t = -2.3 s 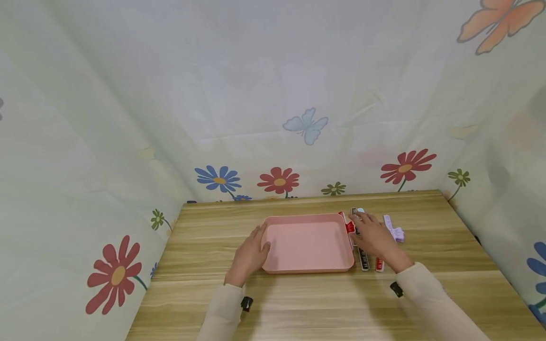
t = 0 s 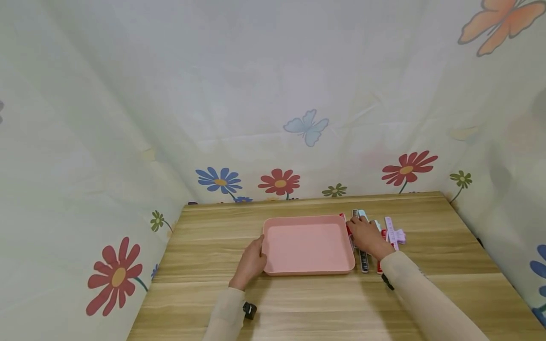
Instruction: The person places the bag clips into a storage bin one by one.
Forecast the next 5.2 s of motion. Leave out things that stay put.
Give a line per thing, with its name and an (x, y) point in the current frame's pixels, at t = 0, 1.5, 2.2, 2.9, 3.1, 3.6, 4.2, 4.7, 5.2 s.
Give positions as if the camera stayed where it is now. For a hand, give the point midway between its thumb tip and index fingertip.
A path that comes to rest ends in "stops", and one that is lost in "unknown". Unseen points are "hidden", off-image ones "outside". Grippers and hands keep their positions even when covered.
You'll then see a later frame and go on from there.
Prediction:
red bag clip: (348, 230) (350, 221) (335, 224) (313, 230) (307, 234) (292, 241) (282, 247) (278, 249) (274, 249)
right hand: (341, 227) (346, 215) (331, 220) (310, 225) (304, 229) (289, 236) (281, 242) (275, 244) (271, 244)

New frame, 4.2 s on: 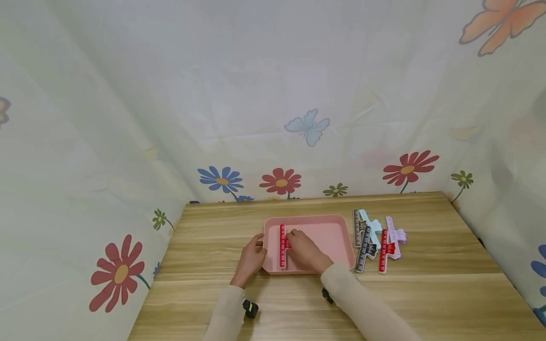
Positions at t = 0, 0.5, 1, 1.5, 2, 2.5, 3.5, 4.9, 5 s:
right hand: (282, 241) (276, 243) (272, 242) (276, 243) (285, 238) (308, 232) (352, 234) (380, 247) (380, 248)

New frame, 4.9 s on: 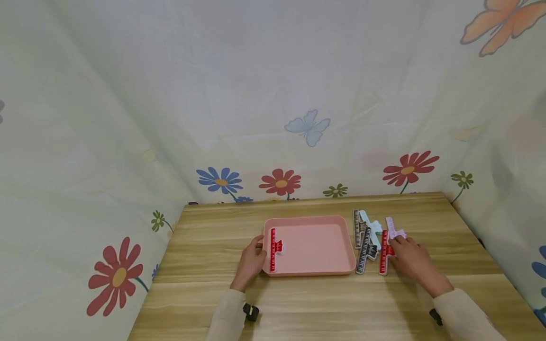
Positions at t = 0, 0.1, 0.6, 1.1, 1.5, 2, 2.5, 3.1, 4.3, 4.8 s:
red bag clip: (386, 251) (385, 251) (385, 251) (387, 249) (385, 245) (376, 240) (364, 235) (347, 233) (308, 235) (298, 243)
right hand: (381, 248) (381, 249) (381, 247) (383, 245) (381, 241) (372, 237) (361, 231) (343, 229) (305, 231) (295, 238)

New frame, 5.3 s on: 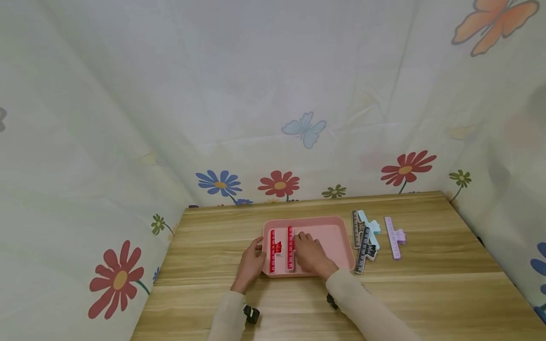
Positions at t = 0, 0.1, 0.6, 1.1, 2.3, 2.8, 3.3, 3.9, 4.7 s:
right hand: (289, 243) (288, 243) (284, 244) (285, 246) (310, 233) (328, 233) (345, 234) (357, 237) (361, 247)

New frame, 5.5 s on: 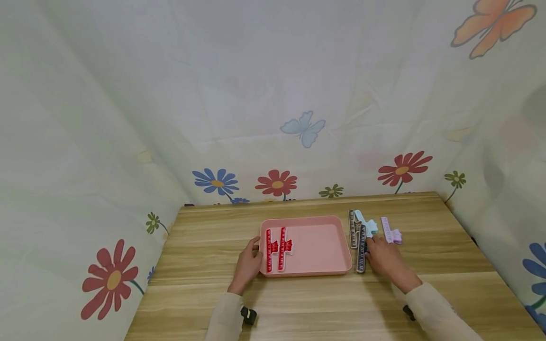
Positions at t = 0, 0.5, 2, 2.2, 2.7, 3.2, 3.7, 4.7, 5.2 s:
black bag clip: (363, 248) (362, 245) (343, 235) (340, 234) (329, 236) (318, 239) (308, 244) (297, 250) (295, 249)
right hand: (359, 246) (358, 240) (341, 230) (336, 229) (325, 232) (314, 235) (305, 240) (294, 246) (291, 245)

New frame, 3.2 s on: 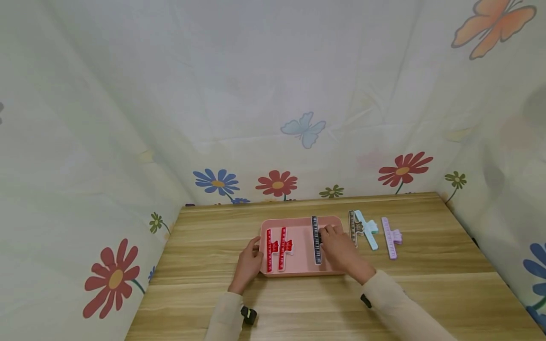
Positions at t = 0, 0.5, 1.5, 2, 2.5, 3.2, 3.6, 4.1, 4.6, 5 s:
black bag clip: (317, 240) (308, 244) (297, 250) stops
right hand: (314, 236) (305, 240) (294, 246) (292, 245) (294, 244) (301, 234) (314, 233) (327, 228) (347, 227) (352, 228)

